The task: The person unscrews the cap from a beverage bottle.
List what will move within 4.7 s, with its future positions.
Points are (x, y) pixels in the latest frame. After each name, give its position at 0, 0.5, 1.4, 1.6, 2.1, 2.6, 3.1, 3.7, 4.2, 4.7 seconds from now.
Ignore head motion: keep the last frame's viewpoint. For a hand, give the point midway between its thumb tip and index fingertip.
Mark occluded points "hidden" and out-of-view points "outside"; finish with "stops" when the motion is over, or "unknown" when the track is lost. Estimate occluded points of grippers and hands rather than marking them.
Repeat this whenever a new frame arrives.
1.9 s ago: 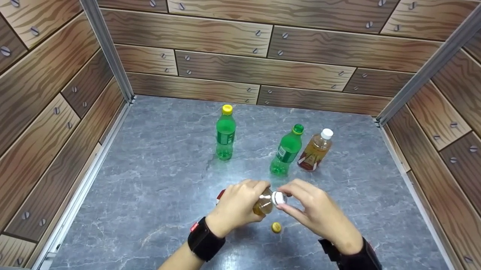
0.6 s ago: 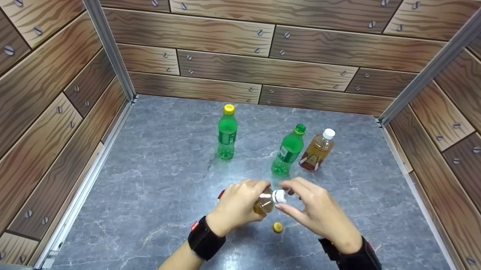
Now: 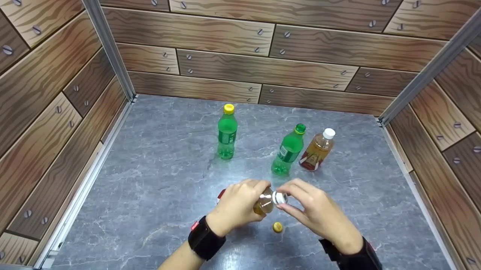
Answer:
amber tea bottle: (252, 199) (252, 199) (252, 199) (253, 199) (255, 198) (256, 197) (256, 174) (257, 156) stops
white bottle cap: (281, 198) (282, 196) (281, 200) (283, 199) (299, 219) (299, 227) stops
left hand: (273, 202) (273, 202) (274, 203) (274, 203) (272, 199) (272, 198) (271, 172) (269, 153) (269, 147) (261, 151)
right hand: (283, 201) (284, 199) (284, 202) (288, 201) (301, 221) (300, 231) stops

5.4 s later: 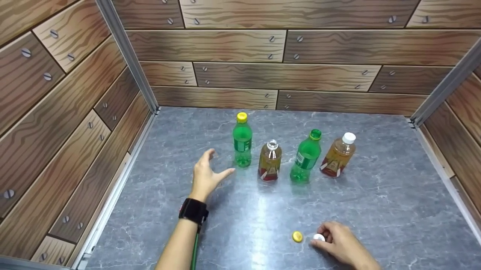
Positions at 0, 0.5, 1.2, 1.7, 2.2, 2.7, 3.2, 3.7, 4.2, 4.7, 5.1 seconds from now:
green soda bottle: (242, 142) (242, 142) (242, 142) (235, 166) (255, 202) (266, 202) (265, 205) (264, 206) (262, 214) (263, 210) (261, 209)
yellow bottle cap: (242, 117) (242, 117) (242, 118) (237, 143) (275, 190) (299, 199) (300, 203) (303, 205) (300, 216) (300, 208) (299, 209)
left hand: (232, 162) (248, 141) (254, 140) (249, 163) (269, 200) (282, 202) (280, 205) (280, 207) (279, 219) (278, 215) (279, 213)
right hand: (319, 240) (320, 240) (320, 240) (319, 241) (314, 219) (304, 202) (305, 207) (307, 209) (305, 220) (308, 208) (305, 213)

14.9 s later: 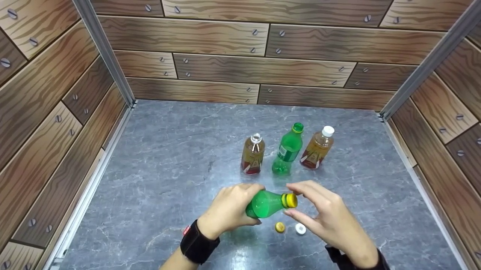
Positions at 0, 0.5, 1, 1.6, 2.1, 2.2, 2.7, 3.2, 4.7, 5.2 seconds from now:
green soda bottle: (251, 205) (251, 205) (250, 205) (249, 204) (249, 205) (248, 203) (236, 187) (222, 161) (226, 150) (226, 150)
yellow bottle cap: (291, 200) (291, 199) (290, 201) (295, 201) (314, 220) (313, 223) stops
left hand: (269, 208) (269, 208) (268, 208) (268, 208) (265, 207) (264, 206) (253, 188) (237, 160) (232, 194) (244, 196)
right hand: (291, 202) (293, 203) (292, 204) (298, 204) (316, 222) (315, 226) (312, 229) (312, 230) (330, 144) (327, 155)

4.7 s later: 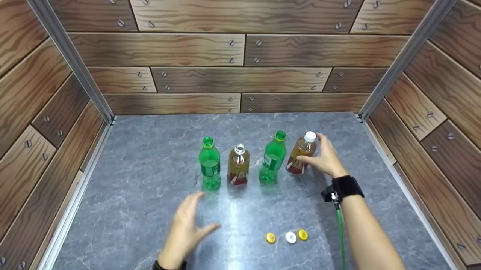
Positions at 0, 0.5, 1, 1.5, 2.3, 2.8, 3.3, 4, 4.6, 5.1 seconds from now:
amber tea bottle: (302, 154) (306, 161) (290, 191) (260, 218) (249, 216) (249, 216) (247, 219) (246, 219) (244, 223) (244, 225)
white bottle cap: (310, 137) (314, 143) (301, 176) (278, 210) (277, 205) (277, 208) (276, 210) (275, 212) (274, 219) (275, 219)
left hand: (220, 208) (232, 209) (251, 207) (273, 216) (262, 215) (261, 216) (259, 219) (258, 221) (257, 224) (258, 227)
right hand: (313, 149) (311, 160) (296, 189) (265, 215) (289, 206) (285, 206) (283, 209) (283, 210) (281, 217) (282, 217)

